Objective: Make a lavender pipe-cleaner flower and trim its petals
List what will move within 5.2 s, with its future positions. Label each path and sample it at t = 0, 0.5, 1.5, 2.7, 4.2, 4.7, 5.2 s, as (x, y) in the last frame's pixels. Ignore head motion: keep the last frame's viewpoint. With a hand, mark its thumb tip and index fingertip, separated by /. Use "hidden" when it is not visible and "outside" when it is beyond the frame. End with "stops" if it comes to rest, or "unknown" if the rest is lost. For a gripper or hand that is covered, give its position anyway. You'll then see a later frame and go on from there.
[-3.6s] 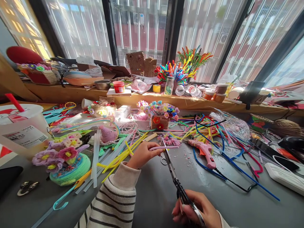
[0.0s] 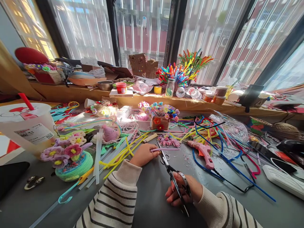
large black-handled scissors: (171, 172) (174, 172) (152, 160) (156, 164) stops
lavender pipe-cleaner flower: (156, 149) (158, 152) (130, 140) (145, 136) (161, 147) stops
long yellow pipe cleaner: (124, 156) (124, 157) (119, 145) stops
small yellow pipe-cleaner snippet: hidden (188, 155) (188, 155) hidden (166, 142) hidden hidden
left hand: (159, 153)/(159, 156) (161, 154)/(161, 156) (135, 139)/(130, 150) (148, 135)/(147, 143) (162, 144)/(166, 143) (161, 143)/(165, 142) (163, 144)/(165, 145)
right hand: (171, 171)/(172, 189) (170, 175)/(175, 184) (147, 169)/(152, 166) unknown

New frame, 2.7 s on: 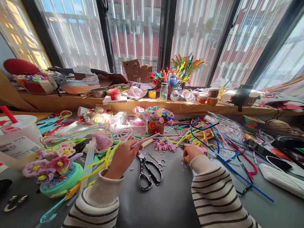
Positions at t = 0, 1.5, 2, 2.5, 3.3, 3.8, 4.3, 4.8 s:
lavender pipe-cleaner flower: (139, 143) (156, 153) (156, 153) (156, 150) (153, 146) (157, 150) (159, 153) (159, 153)
left hand: (141, 142)/(142, 150) (157, 150)/(161, 149) (156, 149)/(160, 148) (158, 150)/(160, 151) (159, 147)/(159, 150) (156, 151)/(157, 153) stops

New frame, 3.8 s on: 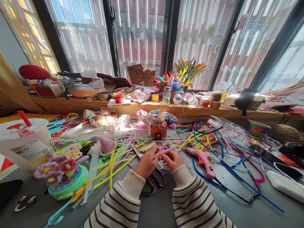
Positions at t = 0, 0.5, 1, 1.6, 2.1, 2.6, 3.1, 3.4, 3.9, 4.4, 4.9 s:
lavender pipe-cleaner flower: (160, 154) (162, 157) (162, 157) (155, 149) (149, 147) (147, 154) (152, 151) (155, 151) stops
small yellow pipe-cleaner snippet: hidden hidden hidden (162, 150) (161, 151) (159, 153) (155, 157) (161, 152) (160, 153) hidden hidden
left hand: (160, 154)/(160, 156) (160, 155)/(161, 157) (159, 156)/(160, 157) (161, 151)/(161, 153) (163, 152)/(162, 153) (152, 143)/(158, 147) (157, 145)/(162, 152) (159, 149)/(158, 150) (157, 148)/(156, 147) (159, 149)/(154, 146) (158, 148)/(153, 146)
right hand: (162, 154)/(161, 155) (163, 156)/(160, 156) (163, 158)/(160, 158) (163, 153)/(162, 154) (163, 153)/(162, 155) (161, 155)/(161, 155) (158, 159)/(158, 160) (164, 154)/(163, 154) (162, 155)/(163, 155) stops

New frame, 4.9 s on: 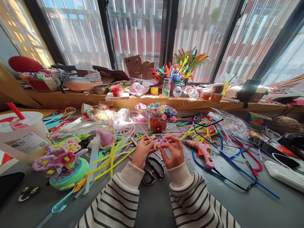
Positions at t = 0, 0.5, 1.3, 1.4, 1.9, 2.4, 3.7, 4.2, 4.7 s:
left hand: (157, 140)/(153, 138) (158, 140)/(153, 139) (158, 140)/(154, 138) (155, 139)/(154, 137) (162, 141)/(163, 144) (163, 145)/(164, 145) (161, 147)/(161, 150) stops

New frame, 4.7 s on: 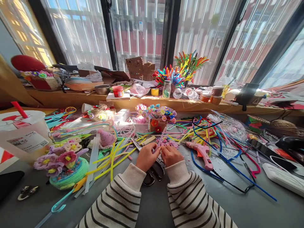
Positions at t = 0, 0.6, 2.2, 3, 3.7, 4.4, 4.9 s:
lavender pipe-cleaner flower: (159, 145) (156, 143) (156, 142) (156, 143) (156, 143) (153, 138) (150, 139)
pink hot glue gun: (202, 151) (202, 151) hidden (203, 143) (202, 143) (189, 139) (191, 139)
left hand: (160, 147)/(159, 151) (162, 145)/(161, 147) (162, 146)/(160, 148) (161, 147)/(160, 148) (160, 147)/(160, 148) (158, 143)/(157, 144) (150, 135)/(152, 138)

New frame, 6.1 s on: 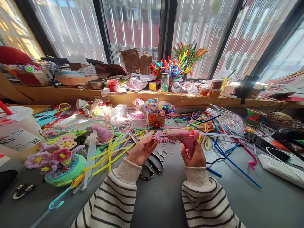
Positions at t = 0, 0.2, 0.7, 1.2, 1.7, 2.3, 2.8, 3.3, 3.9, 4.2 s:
pink hot glue gun: (187, 137) (187, 138) (188, 138) (188, 138) (188, 141) (187, 142) (188, 142) (194, 139) (205, 143) (210, 144)
right hand: (184, 146)/(190, 141) (185, 146)/(190, 140) (185, 146)/(190, 141) (185, 146)/(190, 141) (184, 146)/(192, 136) (185, 147)/(189, 138) (185, 147)/(190, 139) (186, 144)/(197, 137) unknown

